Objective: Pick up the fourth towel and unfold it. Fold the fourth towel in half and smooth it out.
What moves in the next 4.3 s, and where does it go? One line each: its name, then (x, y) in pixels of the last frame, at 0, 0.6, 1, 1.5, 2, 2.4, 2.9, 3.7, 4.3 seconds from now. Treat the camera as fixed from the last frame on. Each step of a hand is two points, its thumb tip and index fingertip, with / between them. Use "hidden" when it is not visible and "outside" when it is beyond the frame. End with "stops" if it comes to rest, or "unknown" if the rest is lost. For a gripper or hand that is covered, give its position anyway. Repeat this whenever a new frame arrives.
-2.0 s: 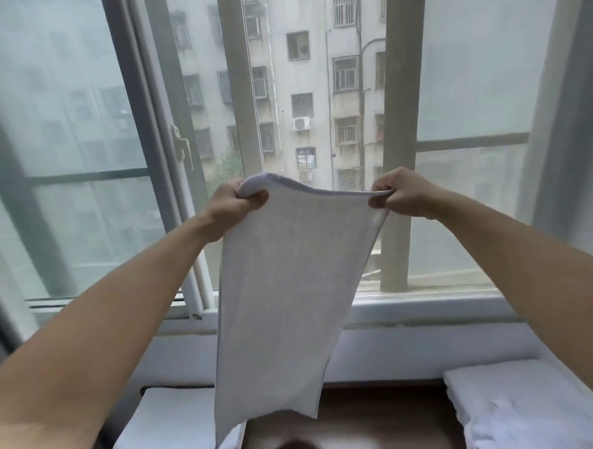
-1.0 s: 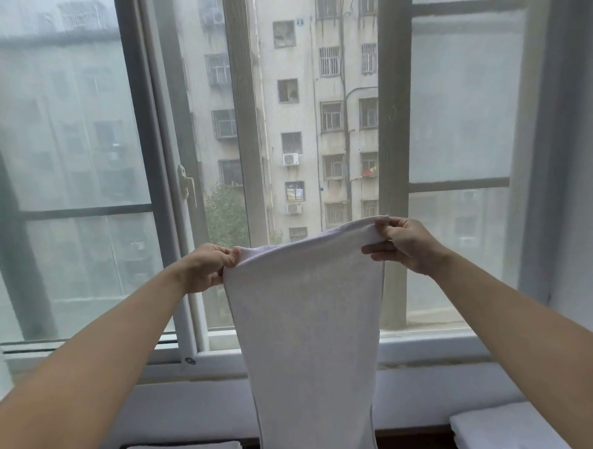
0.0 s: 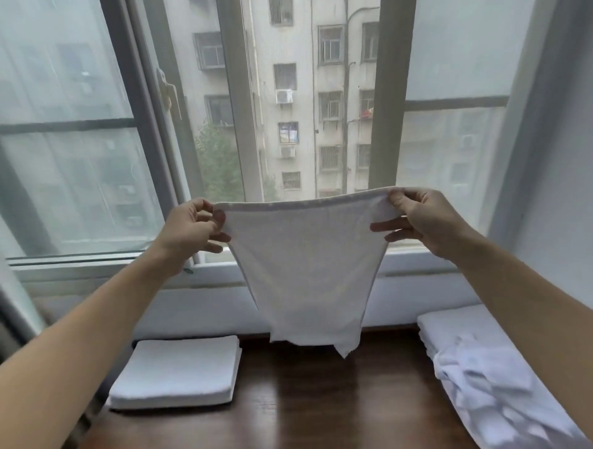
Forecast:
white hand towel: (308, 268) (303, 408) (308, 418) (309, 417) (315, 430) (314, 430) (311, 425) (314, 430) (310, 406)
left hand: (225, 213)/(221, 218) (210, 352)/(206, 358) (238, 367)/(238, 372) (254, 385)/(255, 390) (267, 362)/(267, 366) (271, 369)/(268, 359) (337, 387)/(340, 380) (334, 402)/(321, 405) (347, 365)/(347, 364)
right hand: (389, 193)/(379, 201) (390, 328)/(383, 338) (370, 347)/(380, 375) (357, 382)/(356, 398) (364, 369)/(372, 388) (348, 385)/(347, 388) (333, 403)/(336, 400) (343, 385)/(339, 386) (350, 367)/(347, 361)

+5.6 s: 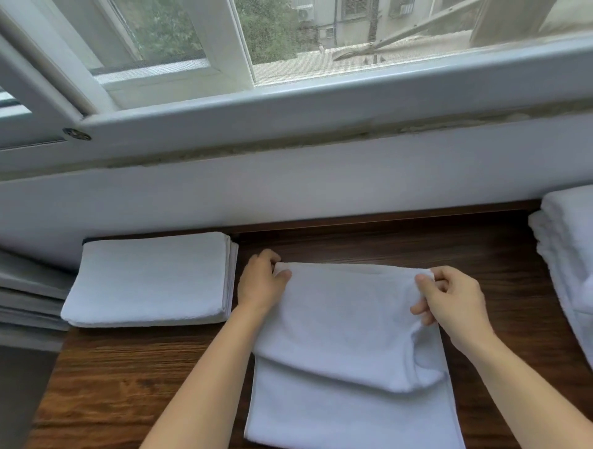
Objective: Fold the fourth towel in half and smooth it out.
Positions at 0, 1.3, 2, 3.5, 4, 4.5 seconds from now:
white hand towel: (350, 352) (408, 216) (387, 227) (359, 305) (354, 304) (354, 307)
left hand: (286, 268)/(279, 262) outside/(8, 32) (184, 183)/(187, 191) (279, 264)/(268, 259) (352, 305)/(350, 273) (297, 282)/(267, 259)

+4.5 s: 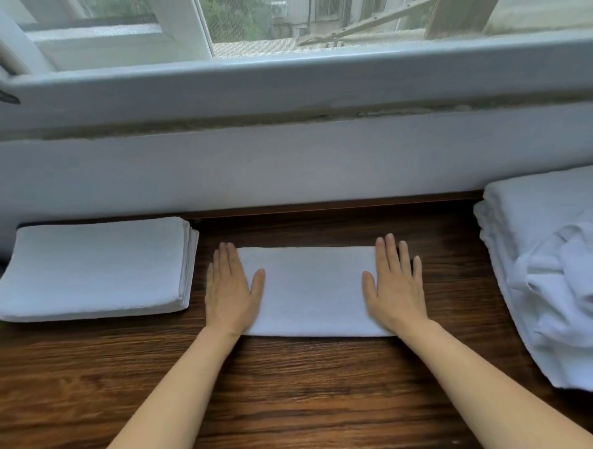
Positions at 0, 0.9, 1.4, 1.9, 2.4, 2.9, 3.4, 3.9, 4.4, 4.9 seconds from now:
white hand towel: (315, 292) (323, 294) (273, 285) (34, 257) (49, 261) (56, 259) (64, 259) (71, 261) (68, 262) (52, 263)
left hand: (259, 268)/(229, 245) (253, 266)/(240, 263) (180, 246)/(176, 247) outside outside/(0, 240) (0, 231)/(4, 239) (35, 243)/(20, 224) (80, 251)/(57, 220) (68, 248)/(30, 219) (122, 219)/(130, 216)
right hand: (365, 272)/(384, 237) (365, 259)/(381, 262) (384, 234)/(385, 248) (147, 200)/(154, 219) (158, 210)/(162, 219) (161, 212)/(170, 218) (155, 236)/(161, 216) (115, 256)/(133, 218) (122, 254)/(139, 215) (140, 232)/(154, 211)

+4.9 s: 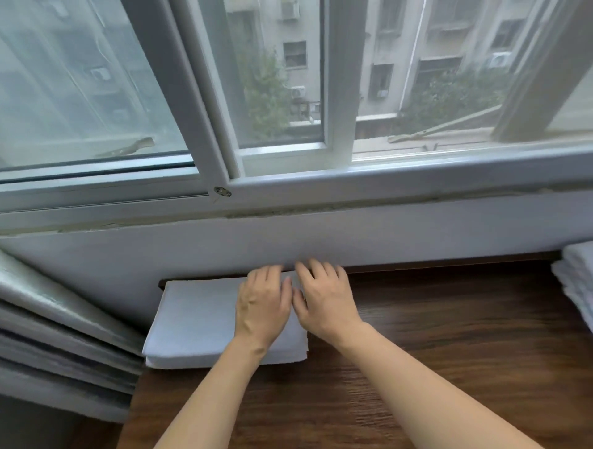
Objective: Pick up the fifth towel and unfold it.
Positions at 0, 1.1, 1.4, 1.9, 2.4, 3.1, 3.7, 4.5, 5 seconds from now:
white hand towel: outside outside outside outside (510, 161) (414, 159) (413, 169) (435, 215) (416, 323)
left hand: (285, 278)/(281, 275) outside outside outside unknown
right hand: (296, 288)/(300, 271) outside outside outside outside outside outside outside outside

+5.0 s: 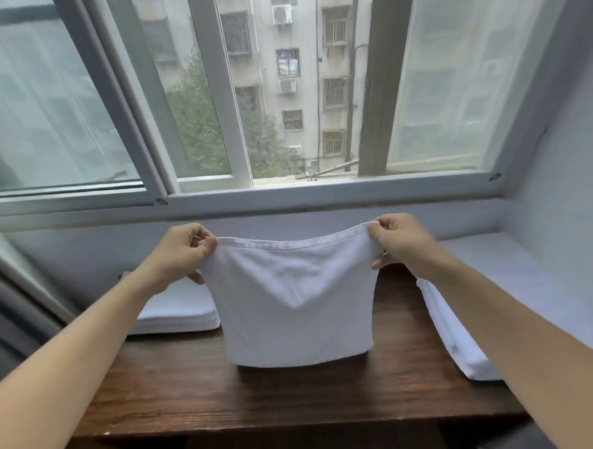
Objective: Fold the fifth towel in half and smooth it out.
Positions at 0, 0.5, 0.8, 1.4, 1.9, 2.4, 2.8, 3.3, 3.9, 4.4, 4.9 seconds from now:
white hand towel: (296, 301) (305, 312) (302, 315) (305, 323) (303, 317) (304, 319) (301, 304) (297, 245) (304, 301) (306, 308) (307, 316)
left hand: (213, 241)/(211, 248) (239, 278)/(245, 281) (241, 305)/(245, 311) (254, 275)/(255, 277) (255, 272)/(256, 272) (254, 268)/(256, 270) (246, 261)/(247, 255) (225, 221)/(231, 220) (234, 306)/(238, 304) (242, 287)/(243, 288) (252, 289)/(248, 291)
right hand: (369, 225)/(364, 238) (362, 267)/(367, 279) (358, 293)/(360, 307) (344, 269)/(345, 278) (336, 264)/(330, 268) (344, 267)/(340, 269) (351, 259)/(352, 249) (363, 213)/(366, 213) (377, 299)/(370, 298) (363, 282)/(361, 282) (358, 286)/(358, 289)

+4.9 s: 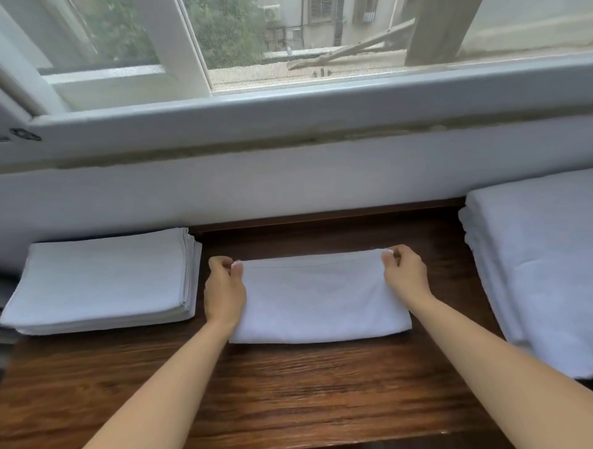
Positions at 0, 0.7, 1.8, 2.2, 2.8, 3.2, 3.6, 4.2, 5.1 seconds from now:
white hand towel: (317, 298) (314, 290) (316, 292) (313, 292) (313, 292) (315, 293) (315, 293) (318, 292) (126, 278)
left hand: (235, 263)/(230, 263) (237, 256)/(230, 252) (298, 289)/(278, 253) (273, 284)/(247, 256) (262, 282)/(244, 287) (255, 272)/(242, 278) (248, 272)/(238, 267) (249, 275)/(250, 270) outside
right hand: (389, 251)/(387, 252) (384, 246)/(393, 241) (339, 274)/(349, 243) (356, 274)/(375, 245) (359, 269)/(382, 271) (362, 272)/(386, 268) (358, 277)/(379, 268) (371, 263)/(375, 262) (220, 213)/(229, 227)

